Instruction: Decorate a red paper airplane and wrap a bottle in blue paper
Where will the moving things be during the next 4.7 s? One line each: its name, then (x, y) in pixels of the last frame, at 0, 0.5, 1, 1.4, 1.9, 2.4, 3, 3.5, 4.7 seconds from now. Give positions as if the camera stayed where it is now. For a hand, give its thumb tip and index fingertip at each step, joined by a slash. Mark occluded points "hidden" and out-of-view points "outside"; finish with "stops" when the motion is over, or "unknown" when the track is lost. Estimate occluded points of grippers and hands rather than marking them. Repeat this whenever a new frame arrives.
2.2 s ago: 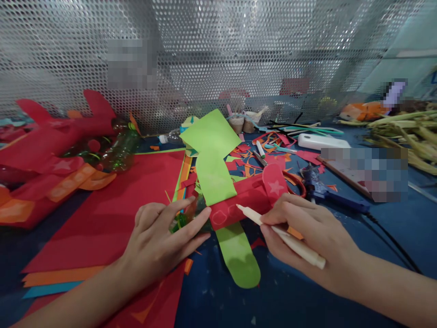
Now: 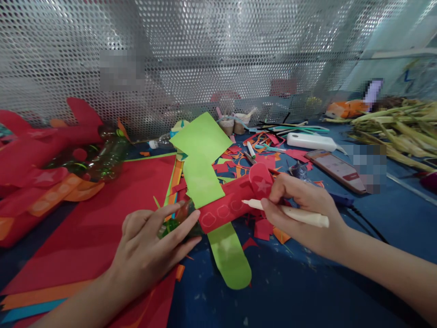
cream marker pen: (285, 212) (311, 194) (293, 194) (291, 194) (284, 200) (290, 200) (299, 190) (228, 283) (247, 259)
right hand: (268, 198)/(284, 211) (280, 178)/(304, 193) (274, 182)/(297, 194) (272, 181)/(296, 194) (265, 189)/(288, 201) (273, 190)/(295, 199) (276, 175)/(300, 188) (247, 294)/(235, 307) (244, 251)/(235, 269)

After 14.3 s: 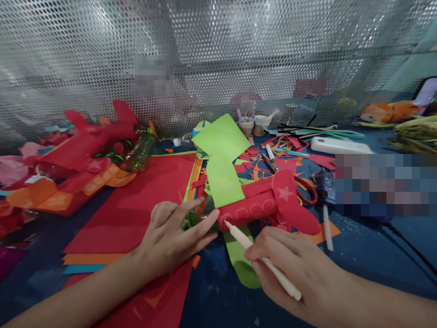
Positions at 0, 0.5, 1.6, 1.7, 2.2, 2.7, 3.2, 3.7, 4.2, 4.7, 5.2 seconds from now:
cream marker pen: (263, 260) (270, 259) (270, 259) (273, 263) (272, 262) (269, 260) stops
right hand: (262, 253)/(253, 271) (269, 253)/(257, 265) (272, 254)/(259, 267) (272, 254)/(261, 269) (272, 254)/(260, 271) (266, 253)/(254, 268) (267, 253)/(255, 269) (262, 254)/(250, 269) (261, 257)/(251, 274) (265, 257)/(254, 274) (265, 256)/(254, 273)

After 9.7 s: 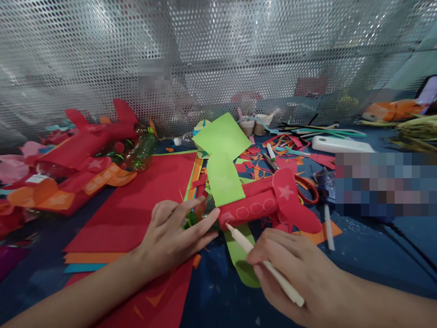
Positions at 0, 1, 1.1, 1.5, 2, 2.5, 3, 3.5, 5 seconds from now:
right hand: (265, 258)/(252, 274) (264, 258)/(253, 274) (264, 259)/(253, 274) (265, 258)/(254, 273) (266, 258)/(255, 275) (266, 257)/(254, 274) (266, 257)/(256, 276) (268, 258)/(255, 274) (270, 257)/(262, 276)

